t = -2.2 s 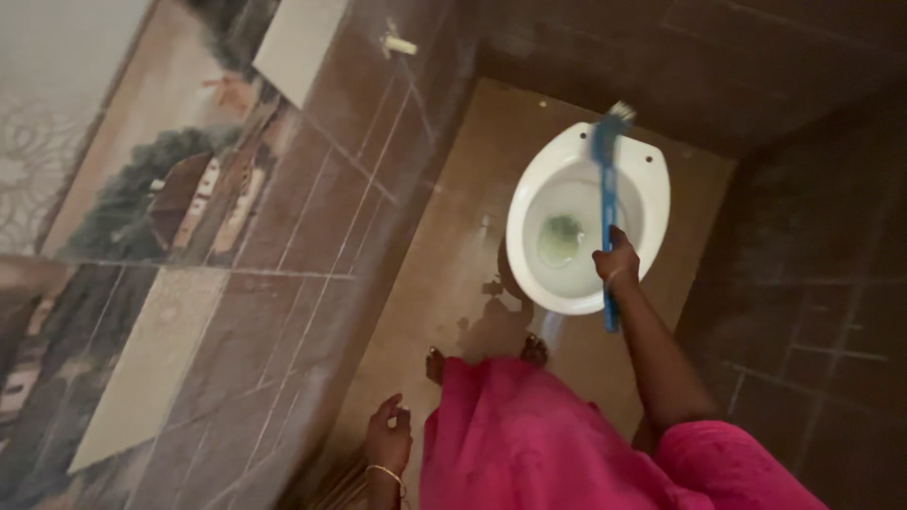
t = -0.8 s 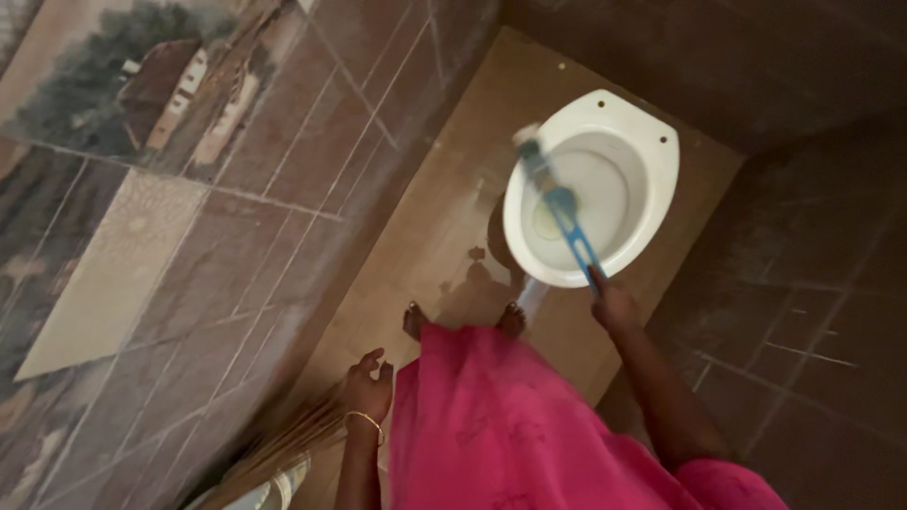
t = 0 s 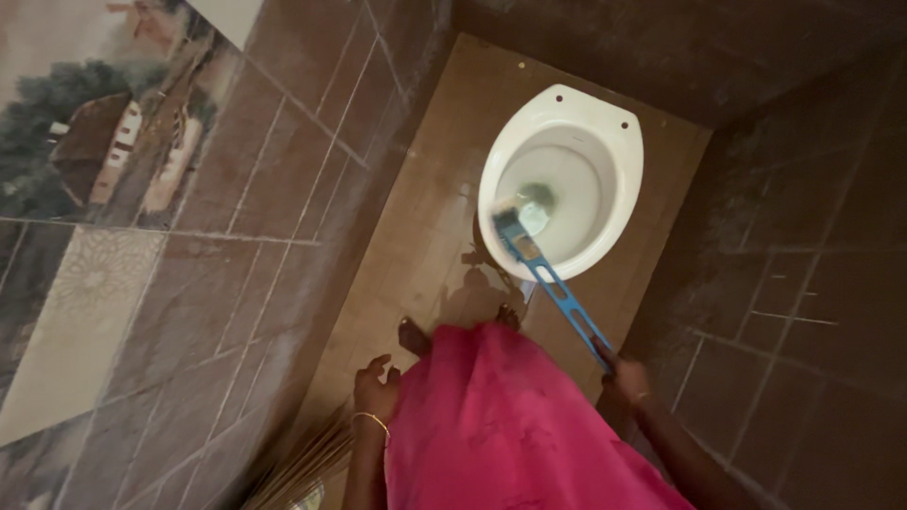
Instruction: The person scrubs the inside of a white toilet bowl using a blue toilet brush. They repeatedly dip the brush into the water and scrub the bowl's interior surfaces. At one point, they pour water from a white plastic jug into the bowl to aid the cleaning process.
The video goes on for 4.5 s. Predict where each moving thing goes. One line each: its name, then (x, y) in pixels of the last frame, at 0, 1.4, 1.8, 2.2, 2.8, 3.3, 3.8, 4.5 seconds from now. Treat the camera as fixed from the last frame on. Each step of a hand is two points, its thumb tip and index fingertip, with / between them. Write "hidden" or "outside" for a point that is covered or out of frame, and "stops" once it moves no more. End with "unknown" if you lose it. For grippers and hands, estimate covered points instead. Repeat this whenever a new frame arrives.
blue toilet brush: (558, 293) (600, 194) (568, 176) (631, 195) (591, 196) (556, 210) (532, 286) (514, 325)
left hand: (395, 368)/(387, 355) (396, 351)/(385, 341) (392, 355)/(380, 345) (387, 355)/(387, 344) (381, 371)/(388, 367) (357, 391)/(366, 387) (345, 394)/(351, 391) (380, 350)/(379, 344)
right hand: (608, 373)/(590, 332) (578, 241)/(597, 210) (560, 234)/(589, 207) (588, 238)/(614, 239) (565, 246)/(591, 239) (547, 266)/(569, 256) (557, 361)/(570, 343) (516, 405)/(532, 397)

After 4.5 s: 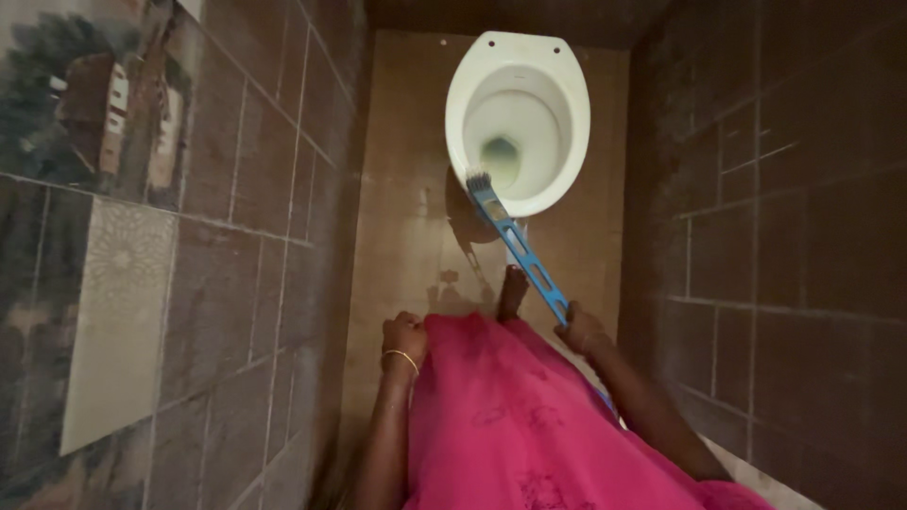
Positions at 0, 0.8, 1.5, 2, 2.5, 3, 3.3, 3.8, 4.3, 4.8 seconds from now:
blue toilet brush: (529, 262) (577, 257) (607, 188) (576, 122) (509, 129) (527, 144) (516, 146) (531, 127) (527, 131) (522, 133)
left hand: (420, 326)/(416, 323) (403, 339)/(404, 338) (427, 300)/(426, 300) (525, 235)/(514, 227) (557, 224)/(558, 226) (560, 220)/(551, 217) (532, 238)/(525, 227) (494, 236)/(489, 225) (551, 160)/(541, 155) (574, 165)/(556, 154)
right hand: (562, 330)/(572, 318) (597, 326)/(610, 314) (616, 255)/(636, 244) (556, 169)/(565, 173) (517, 184)/(522, 183) (531, 196)/(529, 200) (523, 178)/(524, 181) (534, 157)/(536, 160) stops

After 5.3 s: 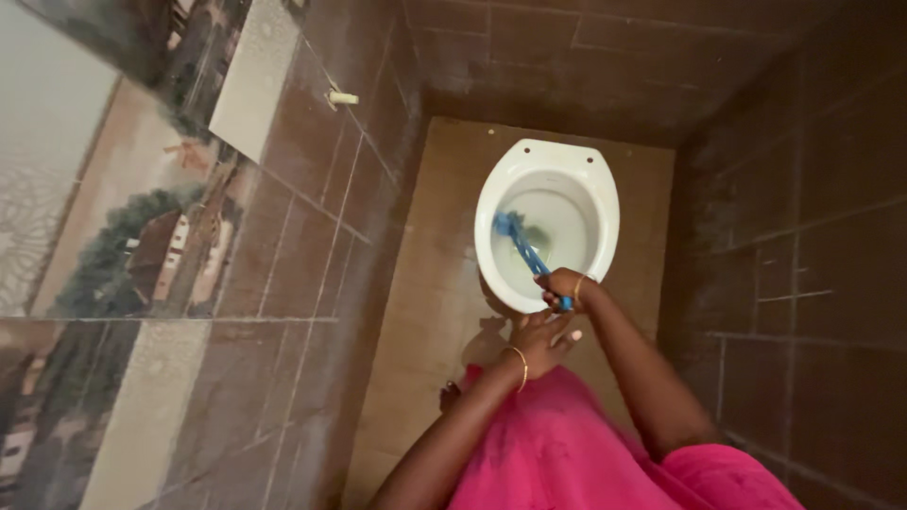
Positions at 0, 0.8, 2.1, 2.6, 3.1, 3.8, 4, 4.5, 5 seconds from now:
blue toilet brush: (531, 258) (542, 260) (589, 240) (601, 238) (565, 279) (559, 242) (546, 289) (586, 289) (544, 251)
left hand: (578, 337)/(572, 310) (492, 353)/(473, 305) (477, 357)/(453, 314) (478, 361)/(458, 319) (478, 362)/(462, 321) (472, 369)/(453, 333) (473, 365)/(459, 332) (481, 364)/(469, 328) (467, 377)/(466, 340)
right hand: (539, 280)/(546, 289) (550, 264)/(554, 274) (600, 274)/(621, 276) (607, 261)/(629, 264) (593, 280)/(610, 293) (569, 258)/(564, 262) (564, 305)/(591, 313) (588, 307)/(609, 310) (554, 268)/(567, 285)

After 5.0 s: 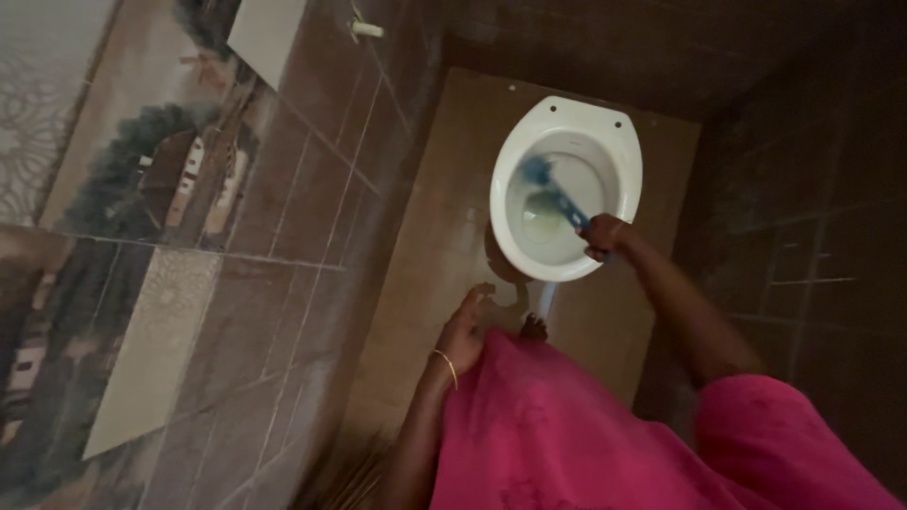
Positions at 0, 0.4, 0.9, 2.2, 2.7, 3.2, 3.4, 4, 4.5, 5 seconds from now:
blue toilet brush: (568, 208) (612, 226) (576, 247) (612, 187) (595, 254) (596, 226) (582, 226) (592, 195) (559, 232) (555, 225)
left hand: (481, 325)/(483, 288) (475, 329)/(484, 290) (468, 338)/(465, 297) (479, 333)/(484, 300) (474, 333)/(482, 316) (474, 330)/(475, 305) (474, 330)/(477, 304) (467, 340)/(472, 315) (479, 323)/(490, 301) (484, 328)/(493, 309)
right hand: (577, 226)/(588, 244) (625, 228)/(642, 232) (608, 250)/(613, 253) (644, 210)/(651, 201) (622, 252)/(621, 248) (608, 251)/(603, 255) (593, 276)/(604, 264) (601, 261)/(604, 229) (588, 298)/(591, 273) (573, 282)/(580, 259)

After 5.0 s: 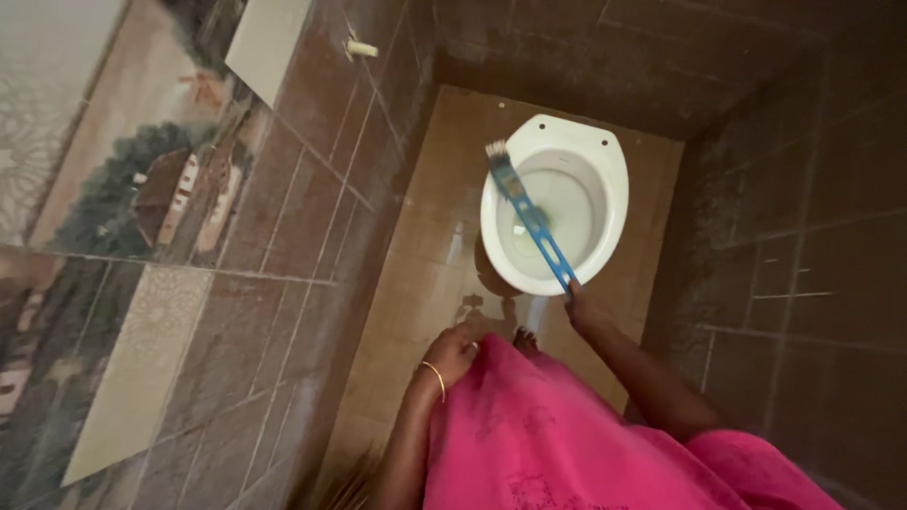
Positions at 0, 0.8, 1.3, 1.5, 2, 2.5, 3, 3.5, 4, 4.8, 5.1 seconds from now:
blue toilet brush: (544, 242) (535, 258) (542, 249) (543, 257) (535, 281) (532, 268) (526, 257) (531, 240) (526, 231) (524, 243) (516, 260)
left hand: (474, 344)/(483, 324) (479, 348)/(486, 332) (493, 348)/(490, 320) (492, 350)/(489, 321) (486, 347)/(480, 320) (486, 342)/(484, 315) (481, 340)/(481, 324) stops
right hand: (562, 299)/(569, 276) (557, 319)/(563, 293) (552, 303)/(560, 275) (551, 304)/(559, 277) (543, 319)/(554, 292) (535, 307)/(551, 285) (533, 302)/(546, 277) (534, 293)/(550, 271) (526, 281)/(542, 259) (530, 296)/(541, 269) (523, 316)/(529, 290)

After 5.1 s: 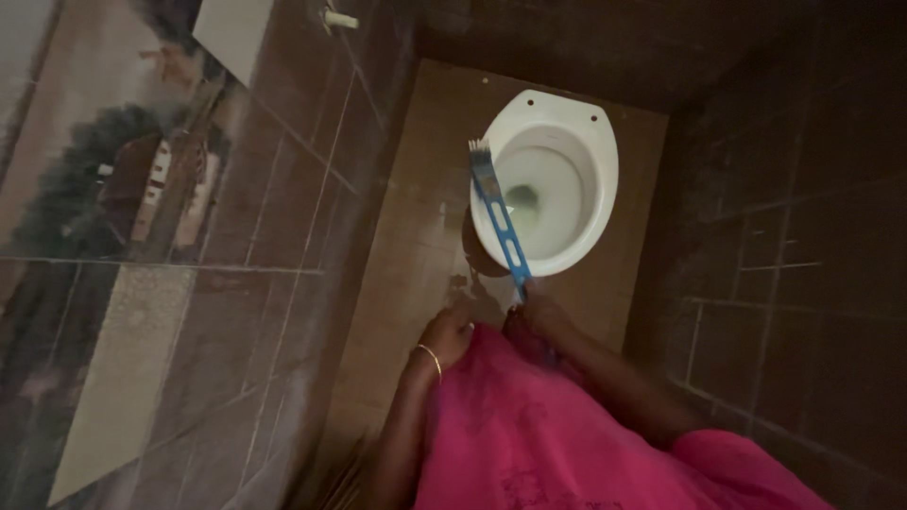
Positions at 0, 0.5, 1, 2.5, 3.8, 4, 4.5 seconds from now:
blue toilet brush: (509, 244) (501, 253) (500, 245) (503, 210) (493, 212) (497, 230) (495, 239)
left hand: (469, 325)/(472, 313) (458, 332)/(464, 317) (451, 335)/(462, 314) (477, 323)/(482, 307) (508, 316)/(507, 314) (513, 320)/(506, 327) (502, 330)/(502, 330)
right hand: (516, 300)/(522, 274) (503, 304)/(514, 276) (503, 297)/(517, 269) (492, 268)/(509, 247) (484, 264)/(501, 251) (481, 272)/(501, 259) (480, 281)/(506, 260)

